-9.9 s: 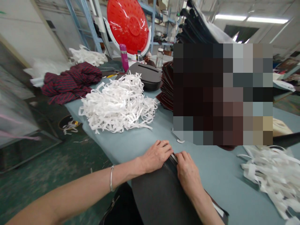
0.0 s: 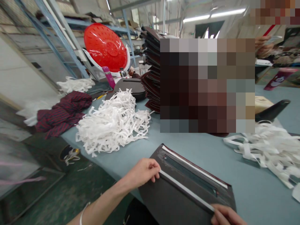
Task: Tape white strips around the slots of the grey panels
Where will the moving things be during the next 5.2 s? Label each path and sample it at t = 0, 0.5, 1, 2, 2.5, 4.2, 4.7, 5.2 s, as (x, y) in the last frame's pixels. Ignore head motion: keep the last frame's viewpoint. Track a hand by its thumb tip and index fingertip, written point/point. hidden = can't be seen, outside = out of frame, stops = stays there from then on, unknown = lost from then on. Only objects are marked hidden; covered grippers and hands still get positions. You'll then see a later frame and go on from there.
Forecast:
grey slotted panel: (183, 198) (183, 198) (183, 198) (167, 183) (168, 181) hidden hidden (180, 199)
white tape strip: (193, 166) (193, 166) (186, 161) (187, 166) (186, 164) hidden hidden (193, 164)
white tape strip: (186, 191) (188, 185) (182, 184) (182, 184) (182, 184) hidden hidden (183, 180)
left hand: (160, 169)/(160, 174) (161, 161)/(162, 164) (161, 150)/(162, 151) (161, 153)/(164, 154) (160, 154)/(164, 154) unknown

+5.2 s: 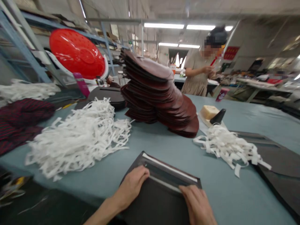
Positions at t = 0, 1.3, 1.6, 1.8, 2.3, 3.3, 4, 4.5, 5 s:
grey slotted panel: (160, 199) (160, 199) (160, 199) (160, 199) (160, 199) (160, 199) (152, 166) (153, 184) (150, 186)
white tape strip: (164, 184) (167, 182) (167, 181) (165, 180) (166, 180) hidden (158, 167) (156, 167) (164, 175)
left hand: (147, 175)/(149, 180) (140, 167)/(141, 170) (140, 167)/(141, 169) (143, 167)/(145, 168) (138, 184)/(155, 174) unknown

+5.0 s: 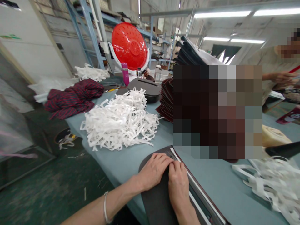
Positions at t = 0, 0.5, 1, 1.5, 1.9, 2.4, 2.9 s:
grey slotted panel: (168, 195) (171, 201) (171, 204) (173, 217) (170, 210) (163, 202) (162, 195)
white tape strip: (190, 196) (186, 189) (186, 192) (187, 193) (189, 195) (184, 193) (182, 189)
left hand: (167, 168)/(175, 162) (168, 169)/(173, 166) (168, 170)/(173, 167) (167, 169)/(173, 167) (180, 190)/(185, 187) (183, 206)/(190, 202) outside
right hand: (174, 169)/(169, 165) (184, 189)/(177, 180) (182, 186)/(175, 178) outside/(199, 217) outside outside outside

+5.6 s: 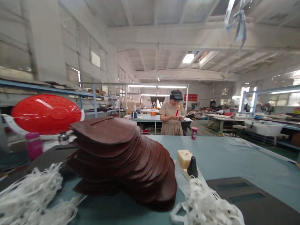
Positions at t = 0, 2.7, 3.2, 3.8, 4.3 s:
right hand: (131, 168)/(128, 172) (183, 161)/(185, 156) (155, 181)/(157, 175) outside outside

